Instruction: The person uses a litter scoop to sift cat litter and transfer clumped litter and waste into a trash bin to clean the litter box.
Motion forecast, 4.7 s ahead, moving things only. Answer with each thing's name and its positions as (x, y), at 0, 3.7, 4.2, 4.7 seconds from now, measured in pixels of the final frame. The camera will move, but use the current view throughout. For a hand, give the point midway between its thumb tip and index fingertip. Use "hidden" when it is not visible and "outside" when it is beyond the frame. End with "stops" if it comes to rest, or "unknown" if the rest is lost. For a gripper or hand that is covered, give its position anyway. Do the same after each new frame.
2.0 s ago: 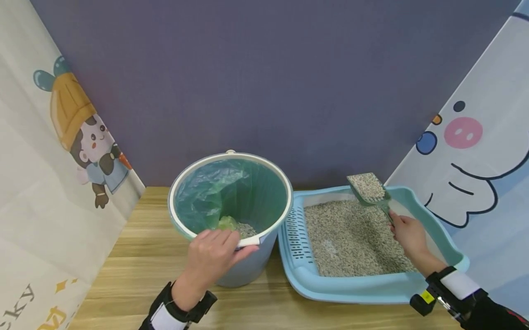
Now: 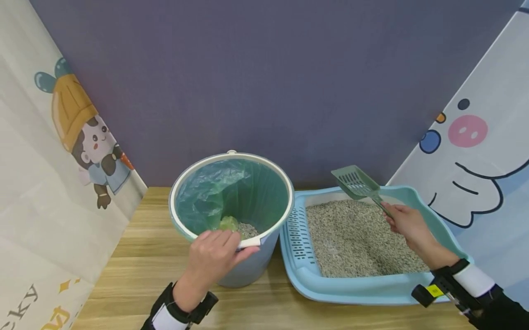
green slotted litter scoop: (358, 184) hidden hidden (375, 209)

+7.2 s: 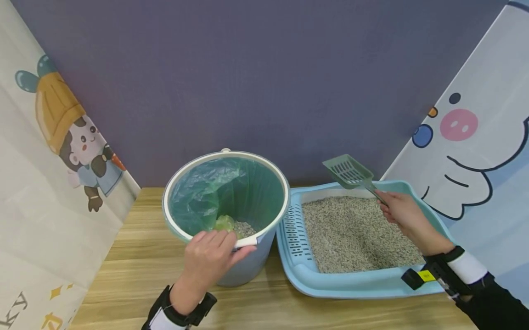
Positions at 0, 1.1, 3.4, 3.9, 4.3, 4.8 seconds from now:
green slotted litter scoop: (351, 174) (261, 182) hidden hidden (356, 207) (369, 203)
right hand: (381, 198) (309, 199) unknown

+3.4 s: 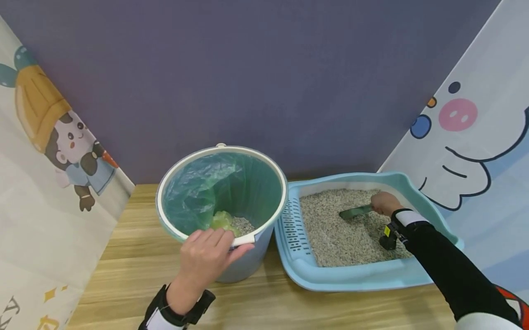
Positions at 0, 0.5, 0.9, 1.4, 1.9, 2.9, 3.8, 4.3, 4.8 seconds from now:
green slotted litter scoop: hidden hidden (354, 200) (367, 196) (375, 182) (366, 187) (344, 170) (267, 153) (258, 168)

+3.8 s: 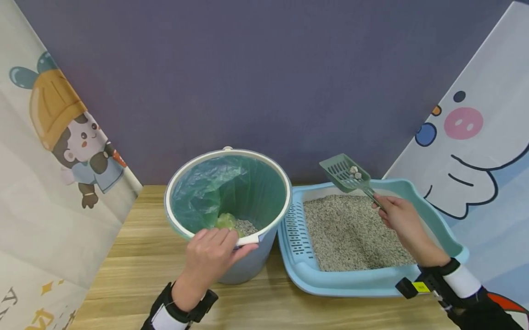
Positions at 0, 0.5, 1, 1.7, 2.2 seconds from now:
green slotted litter scoop: (348, 175) (272, 156) (263, 171) (293, 156) (335, 184)
right hand: (378, 200) (312, 180) (305, 191) (333, 178) (368, 191)

